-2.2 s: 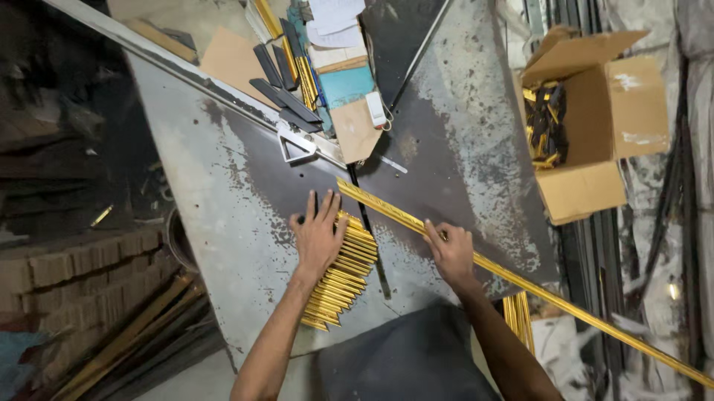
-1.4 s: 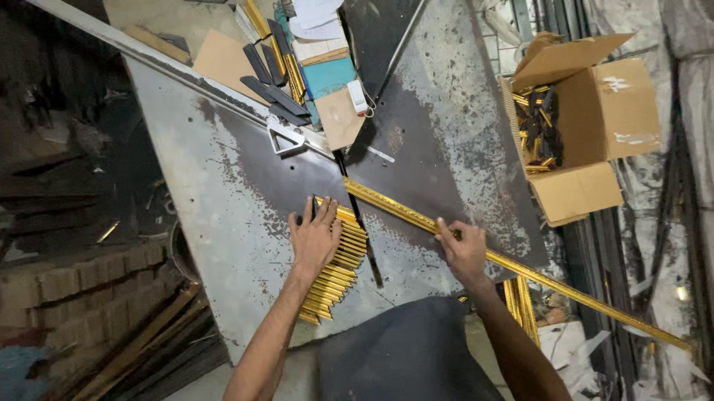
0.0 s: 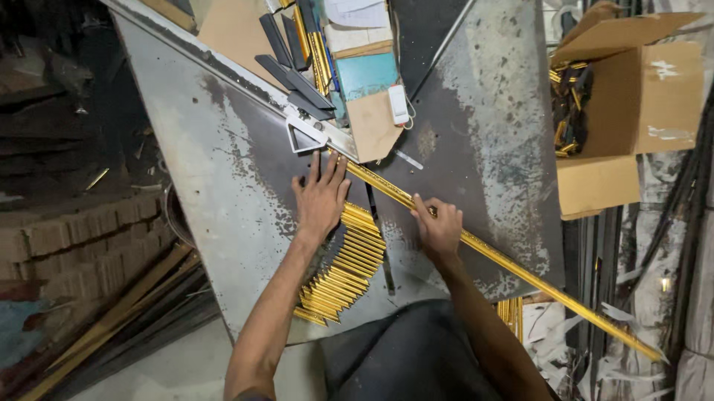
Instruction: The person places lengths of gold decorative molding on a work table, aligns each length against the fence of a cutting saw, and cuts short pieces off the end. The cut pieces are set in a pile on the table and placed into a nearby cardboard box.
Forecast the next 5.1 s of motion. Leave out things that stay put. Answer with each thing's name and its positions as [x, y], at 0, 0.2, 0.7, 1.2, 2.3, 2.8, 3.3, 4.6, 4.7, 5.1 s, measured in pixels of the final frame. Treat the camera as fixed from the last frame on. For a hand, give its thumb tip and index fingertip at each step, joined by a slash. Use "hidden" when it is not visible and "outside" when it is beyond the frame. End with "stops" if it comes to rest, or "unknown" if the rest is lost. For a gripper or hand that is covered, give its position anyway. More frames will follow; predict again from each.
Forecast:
gold molding strip: [498, 257] [495, 261] [521, 274] [483, 251] [389, 247] [388, 193] [393, 198] stops
large bunch of short gold molding pieces: [353, 262] [353, 262] [353, 262] [353, 262] [353, 262] [353, 262] [339, 276] [412, 295] [454, 300] [663, 178]
short black-backed gold molding piece: hidden hidden hidden hidden hidden hidden hidden [321, 292] [321, 292] [296, 287]
left hand: [345, 183]/[342, 159] [335, 175]/[333, 153] [351, 201]/[347, 180] [337, 177]/[335, 155] [268, 179]/[287, 170] [298, 285]/[263, 305] [349, 252]/[308, 275] [368, 266]/[359, 255] [404, 263]/[377, 244] [610, 158]/[577, 147]
right hand: [413, 212]/[416, 195] [437, 230]/[442, 213] [440, 225]/[446, 208] [432, 226]/[437, 210] [431, 253]/[430, 229] [402, 220]/[407, 197] [344, 256]/[354, 197] [385, 274]/[401, 251] [422, 266]/[426, 245] [606, 162]/[585, 157]

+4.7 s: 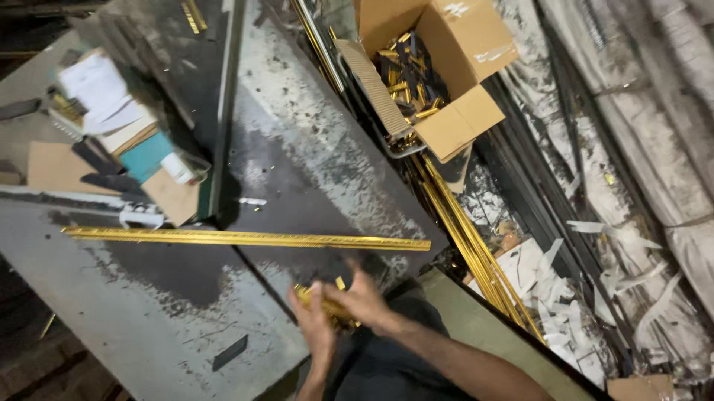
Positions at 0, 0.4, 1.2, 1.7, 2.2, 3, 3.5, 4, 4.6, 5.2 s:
gold molding strip: [248, 238] [248, 238] [248, 238] [248, 238] [248, 238] [248, 238] [248, 238] [248, 238] [291, 237] [360, 282]
large bunch of short gold molding pieces: [326, 303] [444, 126] hidden hidden hidden hidden hidden hidden hidden hidden
short black-backed gold molding piece: [230, 352] [223, 356] [214, 361] [256, 323] [385, 244] hidden hidden hidden hidden hidden
left hand: [315, 287]/[294, 281] [427, 124]/[412, 125] [214, 363]/[201, 361] [252, 324]/[251, 313] [290, 285]/[292, 281] [319, 301]/[321, 296] [316, 305]/[317, 299] [312, 336]/[313, 331] [262, 348]/[266, 338] [256, 263]/[261, 252]
right hand: [322, 283]/[331, 262] [431, 127]/[422, 129] [486, 239]/[478, 238] [408, 260]/[403, 249] [390, 248]/[389, 243] unknown

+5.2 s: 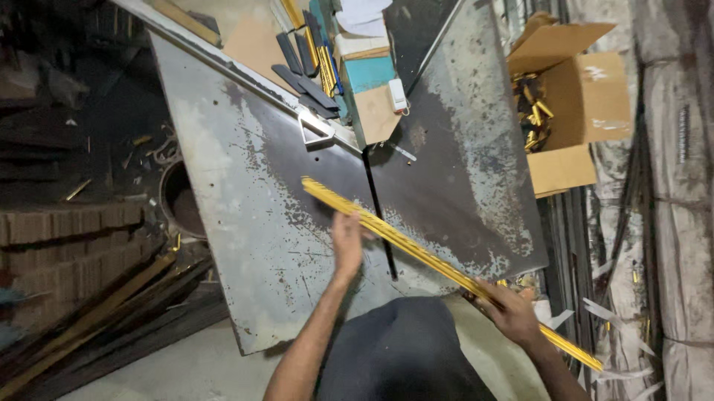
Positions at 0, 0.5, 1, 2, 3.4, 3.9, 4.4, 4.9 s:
gold molding strip: [451, 272] [459, 240] [457, 233] [443, 229] [416, 222] [402, 205] [401, 209] [381, 188]
left hand: [357, 215]/[360, 208] [341, 200]/[337, 173] [328, 182]/[329, 162] [332, 185]/[330, 163] [346, 223]/[339, 198] [332, 182]/[331, 162] [346, 203]/[340, 179] [335, 189]/[335, 167]
right hand: [481, 305]/[481, 280] [476, 271]/[467, 250] [480, 261]/[475, 239] [478, 263]/[480, 239] [478, 269]/[479, 252] [463, 251]/[466, 235] [447, 247]/[449, 231] [428, 228]/[430, 209]

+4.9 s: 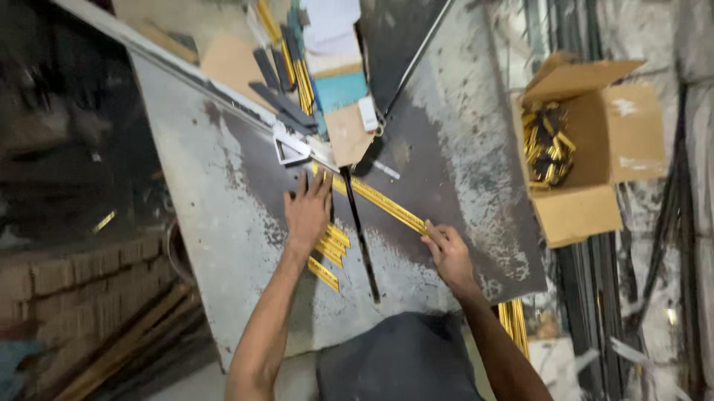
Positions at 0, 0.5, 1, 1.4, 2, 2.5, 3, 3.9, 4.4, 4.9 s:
gold molding strip: [375, 198] [372, 199] [394, 201] [369, 196] [380, 197] [356, 195] [342, 190] hidden hidden hidden
small bunch of short gold molding pieces: [330, 253] [330, 253] [330, 253] [330, 253] [330, 253] [330, 253] [330, 253] [334, 245] [343, 273] [437, 292]
left hand: [329, 199]/[328, 177] [340, 206]/[336, 181] [329, 204]/[330, 182] [340, 205]/[335, 182] [329, 203]/[328, 182] [344, 213]/[341, 188] [330, 204]/[329, 180] [333, 231]/[331, 197] [338, 271]/[346, 239] [400, 267]/[398, 254]
right hand: [425, 240]/[427, 221] [399, 229]/[399, 210] [422, 221]/[425, 214] [397, 215]/[399, 206] [399, 204]/[398, 202] [369, 201]/[373, 199] [372, 208]/[376, 192] [509, 290]/[503, 280] [469, 291]/[464, 285] [404, 288]/[420, 251]

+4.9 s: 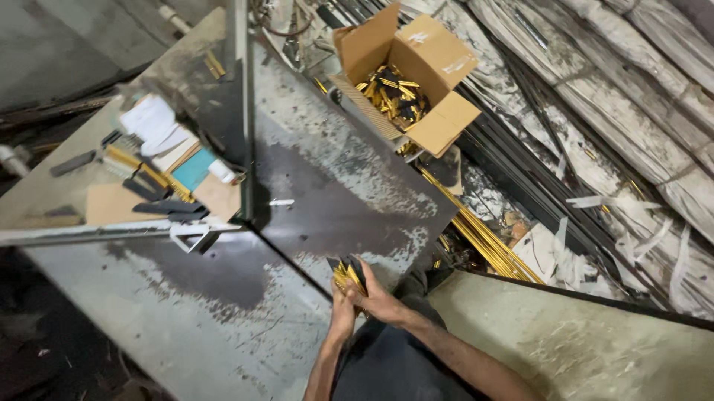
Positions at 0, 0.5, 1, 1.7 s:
small bunch of short gold molding pieces: [348, 275] [435, 226] hidden hidden
left hand: [349, 280]/[346, 271] [381, 256]/[392, 253] [343, 296]/[332, 298] [310, 239]/[284, 246]
right hand: [353, 293]/[356, 256] [410, 263]/[405, 231] [412, 125]/[412, 131] [476, 277]/[468, 280]

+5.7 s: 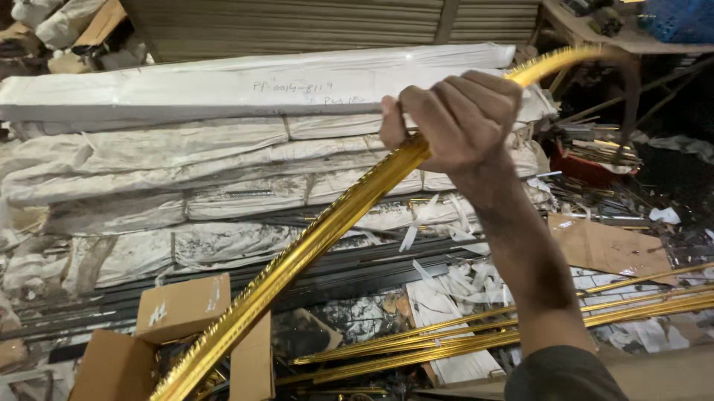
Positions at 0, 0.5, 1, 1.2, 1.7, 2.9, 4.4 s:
gold molding strip: [413, 154] [393, 179] [401, 363] outside outside outside outside
right hand: [400, 91]/[412, 103] [363, 170]/[375, 183] [394, 395]/[385, 397] outside outside outside outside

